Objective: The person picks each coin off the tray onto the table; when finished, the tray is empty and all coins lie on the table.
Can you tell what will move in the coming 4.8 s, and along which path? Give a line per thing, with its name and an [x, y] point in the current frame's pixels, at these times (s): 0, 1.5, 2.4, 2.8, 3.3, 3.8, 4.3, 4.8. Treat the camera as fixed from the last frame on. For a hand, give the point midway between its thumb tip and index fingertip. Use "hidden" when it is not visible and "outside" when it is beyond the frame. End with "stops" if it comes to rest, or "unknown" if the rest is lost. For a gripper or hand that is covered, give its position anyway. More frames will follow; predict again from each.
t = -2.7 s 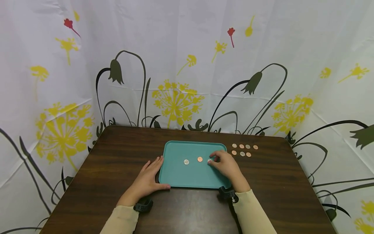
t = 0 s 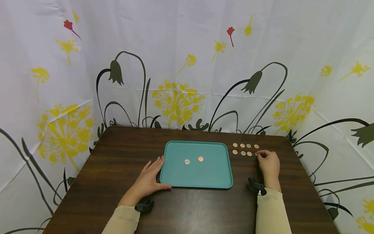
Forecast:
silver coin: [187, 162] [187, 161] [200, 168] [213, 157] [239, 153] [236, 159] stops
right hand: [249, 153] [181, 164] [190, 171] [204, 158] [232, 152] [231, 158] [231, 157] [202, 156]

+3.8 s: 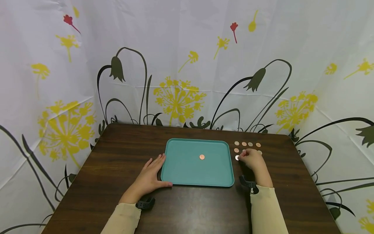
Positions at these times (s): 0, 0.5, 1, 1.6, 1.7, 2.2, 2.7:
copper coin: [202, 157] [202, 157] [202, 157] [209, 162] [209, 161] [212, 162] [227, 153]
right hand: [232, 157] [233, 156] [203, 154] [200, 161] [200, 160] [204, 162] [218, 154]

